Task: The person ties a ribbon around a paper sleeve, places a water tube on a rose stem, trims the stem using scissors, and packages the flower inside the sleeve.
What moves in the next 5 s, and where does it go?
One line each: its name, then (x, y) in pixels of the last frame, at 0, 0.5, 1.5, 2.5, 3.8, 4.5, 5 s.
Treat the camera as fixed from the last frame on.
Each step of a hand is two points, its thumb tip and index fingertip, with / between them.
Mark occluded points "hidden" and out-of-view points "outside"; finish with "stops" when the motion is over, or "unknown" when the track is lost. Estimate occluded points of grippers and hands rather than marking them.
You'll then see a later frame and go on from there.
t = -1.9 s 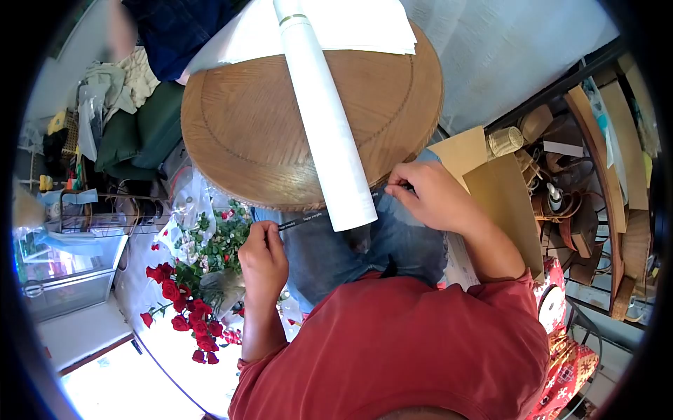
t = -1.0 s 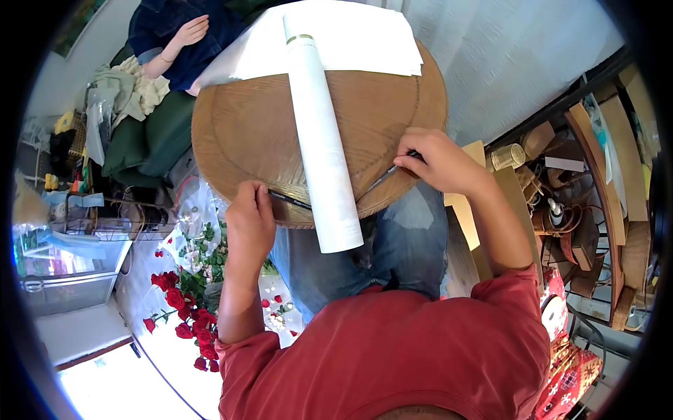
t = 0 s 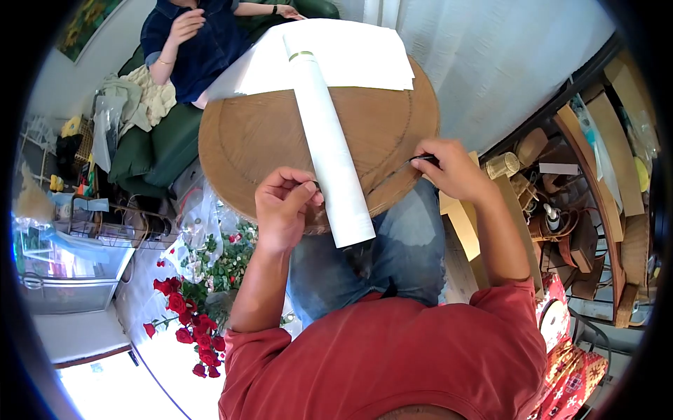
white paper sleeve: (329, 147) (365, 135) (374, 121) (374, 121) (374, 121) (362, 128) (351, 133)
black ribbon: (370, 191) (341, 169) (328, 123) (323, 84) (333, 78) (350, 96) (343, 110)
green-labelled spray can: (302, 58) (337, 48) (341, 47) hidden hidden (335, 48) (318, 52)
left hand: (309, 183)/(308, 178) (246, 180)/(245, 177) (152, 160)/(145, 155) outside (326, 18)/(323, 17) (225, 93)/(229, 87) (338, 136)/(327, 121)
right hand: (416, 162)/(419, 159) (397, 138)/(388, 136) (424, 77)/(433, 81) (301, 3)/outside outside (440, 28)/(435, 41) (352, 129)/(357, 109)

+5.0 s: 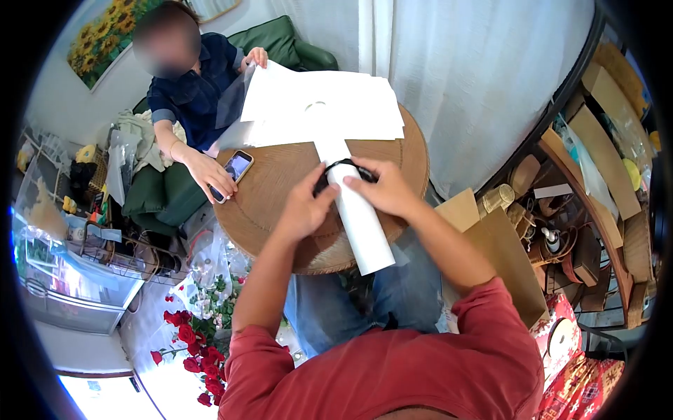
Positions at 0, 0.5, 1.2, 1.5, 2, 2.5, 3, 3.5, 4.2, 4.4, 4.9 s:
white paper sleeve: (346, 184) (342, 188) (343, 183) (341, 187) (341, 188) (340, 190) stops
black ribbon: (340, 163) (338, 171) (336, 165) (337, 170) (333, 175) (334, 179) (336, 183) (337, 184) (336, 186) stops
green-labelled spray can: (317, 108) (312, 110) (314, 109) (314, 112) (312, 113) (308, 116) (305, 121) (306, 122) (305, 124) stops
left hand: (336, 187)/(326, 173) (325, 187)/(319, 171) (324, 185)/(324, 183) (325, 190)/(325, 189) (303, 190)/(303, 188) (292, 206)/(291, 207) (285, 215)/(282, 217) (282, 172)/(285, 186) (273, 185)/(274, 199) (282, 188)/(282, 203) (277, 193)/(265, 184)
right hand: (347, 180)/(352, 161) (346, 178)/(350, 167) (352, 166)/(352, 170) (354, 169)/(357, 177) (362, 164)/(381, 169) (372, 161)/(389, 170) (386, 151)/(396, 164) (376, 127)/(379, 142) (392, 130)/(391, 144) (384, 132)/(385, 148) (381, 165)/(393, 150)

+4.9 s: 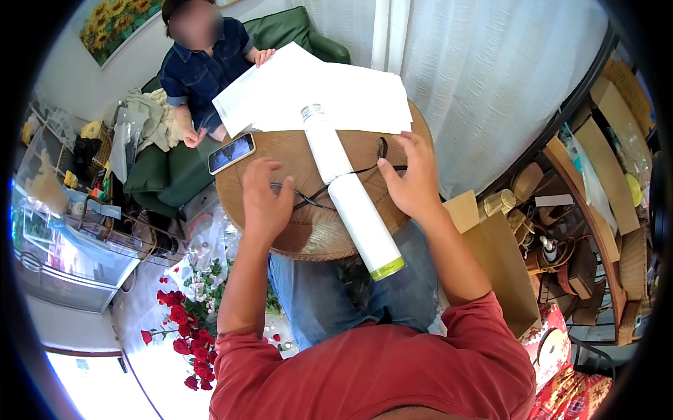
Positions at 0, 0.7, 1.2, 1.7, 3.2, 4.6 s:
white paper sleeve: (343, 181) (338, 180) (318, 134) (315, 108) (323, 109) (290, 104)
black ribbon: (340, 176) (337, 177) (331, 139) (356, 138) (353, 141) (315, 107)
green-labelled spray can: (312, 112) (310, 115) (263, 26) (288, 30) (323, 18) hidden
green-labelled spray can: (386, 268) (384, 269) (366, 254) hidden hidden (326, 193)
left hand: (284, 175)/(273, 166) (328, 139)/(308, 149) (316, 70)/(301, 60) (344, 83)/(320, 53) (348, 101)/(317, 70) (307, 33)/(286, 28)
right hand: (389, 156)/(402, 143) (340, 229)/(370, 210) (333, 206)/(357, 169) (310, 172)/(323, 144) (309, 180)/(321, 153) (316, 210)/(321, 161)

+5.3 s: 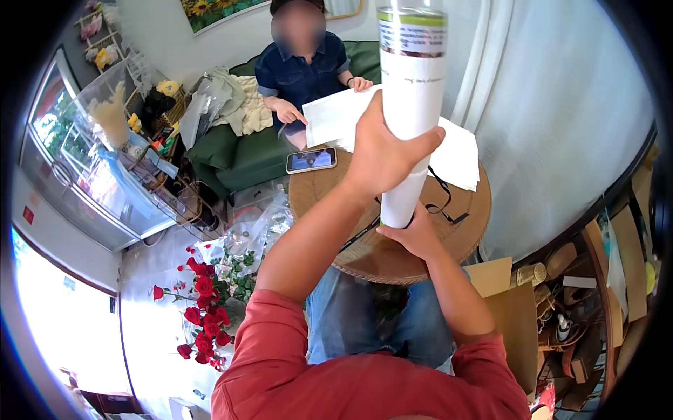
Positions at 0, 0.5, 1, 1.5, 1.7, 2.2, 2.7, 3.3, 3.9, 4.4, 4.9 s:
white paper sleeve: (408, 142) (410, 148) (390, 143) (379, 97) (385, 87) (399, 113) (398, 130) (394, 148) (391, 156) (379, 156) (375, 153)
black ribbon: (433, 173) (433, 176) (414, 172) (391, 107) (399, 97) (418, 118) (419, 142) (417, 172) (412, 181) (400, 174) (405, 174)
green-labelled spray can: (412, 44) (418, 53) (374, 32) hidden hidden hidden outside (382, 35) (390, 58) (350, 47) (340, 42)
green-labelled spray can: hidden hidden hidden (387, 217) (387, 214) (399, 232) (394, 231) hidden hidden hidden hidden
left hand: (440, 132)/(415, 104) (434, 158)/(414, 120) (418, 140)/(401, 106) (391, 56)/(378, 49) (404, 44)/(386, 39) (432, 84)/(405, 62) (442, 111)/(416, 85) (433, 154)/(412, 119) (425, 164)/(410, 143) (411, 151)/(397, 134) (413, 159)/(400, 141)
right hand: (380, 230)/(392, 196) (380, 227)/(392, 199) (378, 233)/(394, 195) (375, 232)/(389, 193) (375, 231)/(389, 198) (378, 215)/(397, 167) (374, 205)/(392, 168) (375, 217)/(390, 179) (373, 218)/(385, 185) (374, 232)/(385, 187) (371, 225)/(383, 188)

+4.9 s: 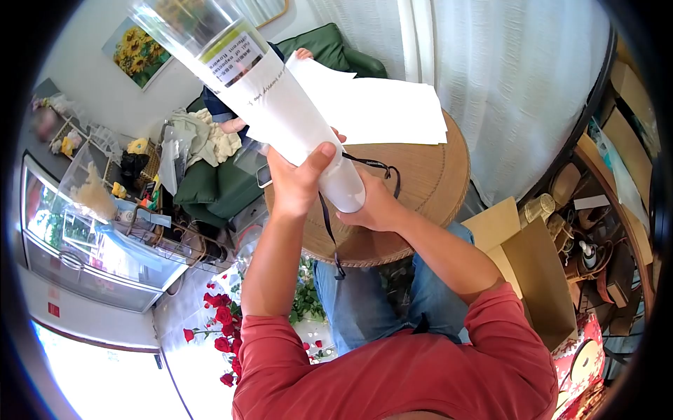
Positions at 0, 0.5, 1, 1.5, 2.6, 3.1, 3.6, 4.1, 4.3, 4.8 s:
white paper sleeve: (310, 147) (328, 151) (361, 146) (354, 157) (318, 107) (309, 74) (307, 75) (294, 57) (297, 58) (308, 102)
black ribbon: (347, 156) (360, 161) (388, 182) (335, 238) (326, 123) (301, 69) (298, 68) (283, 45) (287, 51) (260, 59)
green-labelled spray can: (236, 61) (269, 70) (411, 75) (435, 172) hidden (370, 177) (375, 187) (375, 190) (374, 193) (370, 204)
green-labelled spray can: hidden hidden hidden (216, 162) outside hidden hidden hidden hidden hidden
left hand: (332, 143)/(325, 128) (350, 150)/(343, 137) (383, 165)/(358, 123) (346, 171)/(361, 136) (320, 100)/(329, 92) (292, 52)/(313, 40) (283, 50)/(303, 38) (270, 22)/(304, 12) (278, 27)/(315, 16) (297, 73)/(323, 67)
right hand: (338, 215)/(340, 174) (344, 215)/(344, 174) (313, 214)/(312, 188) (390, 175)/(409, 116) (342, 169)/(349, 135) (317, 145)/(325, 86) (316, 143)/(329, 96) (316, 155)/(330, 106) (319, 160)/(332, 113) (333, 184)/(344, 145)

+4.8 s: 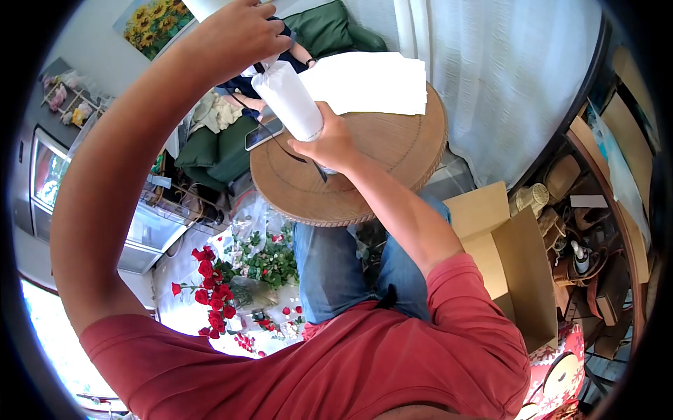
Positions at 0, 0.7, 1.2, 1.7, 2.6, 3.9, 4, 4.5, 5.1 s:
white paper sleeve: (265, 69) (228, 26) (108, 34) (203, 117) (272, 114) (261, 105) (260, 104) (260, 102) (208, 77)
black ribbon: (212, 40) (177, 57) (122, 59) (225, 116) (300, 129) (289, 113) (286, 113) (279, 115) (228, 61)
green-labelled spray can: (324, 163) (311, 143) (311, 137) (536, 170) (375, 95) (357, 98) stops
green-labelled spray can: hidden hidden hidden (293, 164) (304, 177) (304, 180) (303, 180) (302, 180) (293, 174)
left hand: (250, 46)/(272, 39) outside (84, 76)/(86, 33) (235, 127)/(232, 105) (307, 151)/(294, 126) (291, 130)/(284, 112) (289, 131)/(283, 110) (275, 120)/(271, 95) (215, 59)/(216, 46)
right hand: (291, 143)/(307, 109) (266, 110)/(287, 55) (292, 142)/(302, 111) (521, 154)/(540, 141) (366, 101)/(391, 74) (315, 192)/(314, 145) (313, 192)/(313, 144) (277, 175)/(287, 131) (265, 168)/(277, 119)

